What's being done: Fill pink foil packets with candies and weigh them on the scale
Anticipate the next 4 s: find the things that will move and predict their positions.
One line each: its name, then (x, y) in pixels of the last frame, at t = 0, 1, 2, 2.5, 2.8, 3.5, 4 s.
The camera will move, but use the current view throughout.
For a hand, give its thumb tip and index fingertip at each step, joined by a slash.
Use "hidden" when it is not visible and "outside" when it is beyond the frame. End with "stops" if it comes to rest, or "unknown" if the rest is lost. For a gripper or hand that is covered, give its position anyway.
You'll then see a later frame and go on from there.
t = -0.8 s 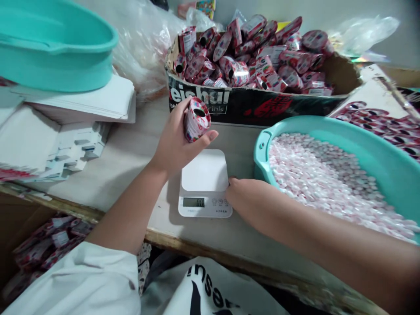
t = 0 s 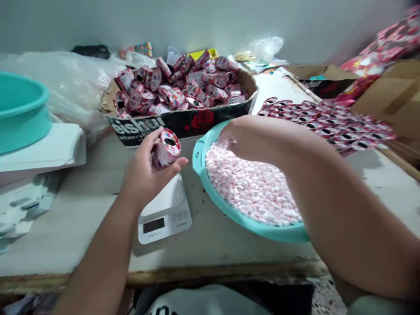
pink foil packet: (167, 149) (207, 145) (217, 145) (221, 125) (218, 130) (212, 141) (195, 151)
left hand: (185, 161)/(165, 131) (212, 164)/(197, 128) (214, 168)/(210, 134) (217, 173)/(223, 138) (217, 174)/(223, 142) (212, 167)/(211, 133) (196, 162)/(194, 144)
right hand: (238, 146)/(230, 148) (200, 125)/(189, 135) (206, 117)/(196, 133) (220, 102)/(196, 116) unknown

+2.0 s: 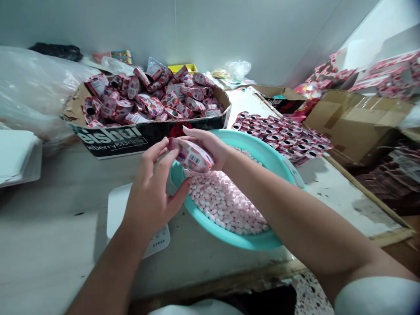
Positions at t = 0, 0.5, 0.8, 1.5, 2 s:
pink foil packet: (193, 156) (196, 137) (193, 142) (188, 152) (170, 163)
left hand: (189, 180)/(183, 147) (191, 186)/(194, 152) (192, 186)/(195, 156) (188, 179)/(183, 147) (172, 174)/(169, 156)
right hand: (182, 128)/(172, 144) (195, 115)/(171, 127) unknown

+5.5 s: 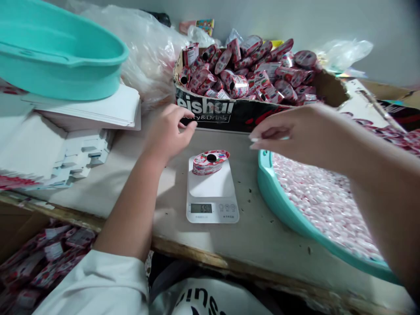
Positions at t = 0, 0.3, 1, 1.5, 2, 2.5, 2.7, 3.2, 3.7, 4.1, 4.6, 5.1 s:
pink foil packet: (210, 162) (211, 160) (371, 150) (339, 149) (336, 147) (343, 144) (346, 148) (353, 156) (355, 151) (348, 150) (354, 151) (350, 152)
handful of pale pink candies: hidden hidden hidden hidden hidden hidden hidden (403, 147) (415, 152) outside outside (414, 158)
left hand: (194, 126)/(195, 120) (208, 180)/(212, 151) (361, 161)/(370, 147) (346, 160)/(344, 148) (341, 158)/(345, 145) (340, 156)/(341, 141) (344, 161)/(348, 145) (350, 169)/(355, 154) (354, 165)/(366, 150) (352, 162)/(359, 149) (353, 163)/(362, 148) (349, 164)/(360, 150)
right hand: (255, 144)/(253, 141) (236, 149)/(231, 151) (335, 200)/(317, 181) (390, 149)/(361, 145) (388, 142)/(361, 133) (345, 206)/(345, 194) (340, 206)/(328, 195) (390, 154)/(369, 151) (393, 147)/(375, 149) (402, 136)/(376, 141) (397, 142)/(380, 142) (383, 145)/(369, 149)

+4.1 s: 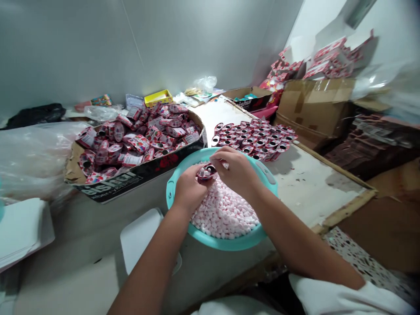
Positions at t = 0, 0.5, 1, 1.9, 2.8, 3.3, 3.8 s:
pink foil packet: (206, 173) (209, 173) (208, 174) (130, 230) (101, 234) (111, 236) (129, 238)
left hand: (213, 178)/(212, 168) (214, 178)/(213, 167) (213, 180)/(213, 168) (139, 237)/(130, 226) (113, 239)/(101, 222) (123, 240)/(114, 223) (106, 241)/(102, 216)
right hand: (213, 161)/(209, 166) (214, 164)/(212, 165) (214, 166)/(214, 167) (215, 188)/(212, 179) (210, 197)/(216, 185) (213, 197)/(218, 185) (215, 192)/(219, 183)

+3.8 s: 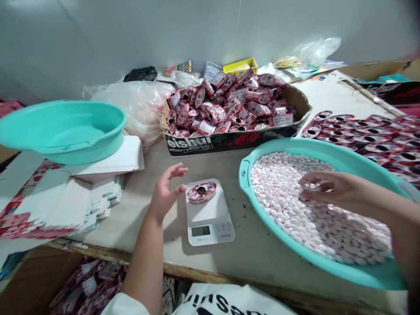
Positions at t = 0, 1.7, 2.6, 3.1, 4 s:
pink foil packet: (201, 192) (168, 201) (164, 213) (202, 190) (209, 179)
left hand: (188, 186)/(182, 165) (175, 206)/(169, 189) (170, 215)/(164, 198) (207, 198)/(204, 179) (209, 187)/(208, 172)

